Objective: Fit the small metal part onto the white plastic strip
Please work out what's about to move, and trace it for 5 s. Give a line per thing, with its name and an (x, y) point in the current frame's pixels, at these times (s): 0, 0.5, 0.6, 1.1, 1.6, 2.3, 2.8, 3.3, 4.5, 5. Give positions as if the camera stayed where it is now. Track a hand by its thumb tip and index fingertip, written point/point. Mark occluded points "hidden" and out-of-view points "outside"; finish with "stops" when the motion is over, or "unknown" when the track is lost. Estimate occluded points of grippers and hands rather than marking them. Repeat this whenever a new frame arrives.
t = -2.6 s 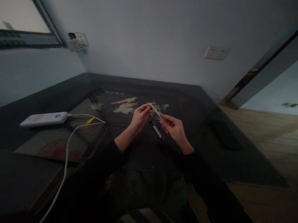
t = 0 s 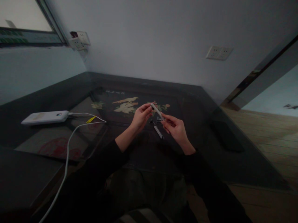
white plastic strip: (157, 111) (160, 110) (158, 111) (159, 109) (157, 111) (162, 108) (168, 105) (169, 106) (165, 115) (160, 127)
small metal part: (152, 108) (153, 106) (153, 107) (153, 106) (152, 108) (155, 105) (159, 111) (162, 113) (159, 112) (159, 113)
left hand: (152, 107)/(153, 104) (153, 107)/(153, 105) (153, 108)/(153, 105) (153, 107)/(153, 105) (153, 107)/(153, 105) (154, 108)/(154, 104) (161, 116)/(160, 108) (163, 118)/(161, 110) (161, 115)/(158, 110) (162, 117)/(159, 110)
right hand: (161, 122)/(159, 114) (163, 120)/(161, 112) (162, 120)/(160, 113) (163, 119)/(161, 112) (161, 121)/(159, 115) (165, 118)/(163, 111) (169, 115)/(167, 113) (162, 119)/(163, 111) (166, 120)/(165, 119) (159, 129)/(160, 127)

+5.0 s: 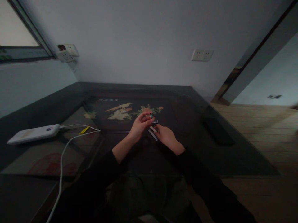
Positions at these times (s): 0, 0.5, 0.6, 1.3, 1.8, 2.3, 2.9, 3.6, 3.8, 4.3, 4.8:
white plastic strip: (154, 130) (163, 139) (163, 139) (163, 139) (163, 139) (163, 139) (166, 143) (167, 145) (166, 135) (148, 112) (161, 115)
small metal part: (151, 116) (155, 119) (156, 120) (153, 121) (155, 121) (156, 123) (167, 112) (165, 114) (166, 114) (167, 112) (172, 109)
left hand: (155, 120)/(151, 114) (156, 124)/(154, 116) (157, 125)/(155, 118) (156, 122)/(157, 117) (156, 124)/(156, 118) (155, 124)/(157, 120) (164, 138)/(164, 136) (163, 142)/(165, 142) (161, 135)/(164, 134) (154, 120)/(150, 115) (159, 123)/(160, 124)
right hand: (154, 132)/(155, 130) (156, 125)/(155, 115) (155, 127)/(153, 117) (156, 125)/(154, 121) (158, 120)/(156, 119) (159, 122)/(153, 121) (172, 111)/(165, 113) (168, 114)/(162, 115) (169, 113)/(163, 115) (171, 111)/(165, 113) (176, 109)/(170, 110)

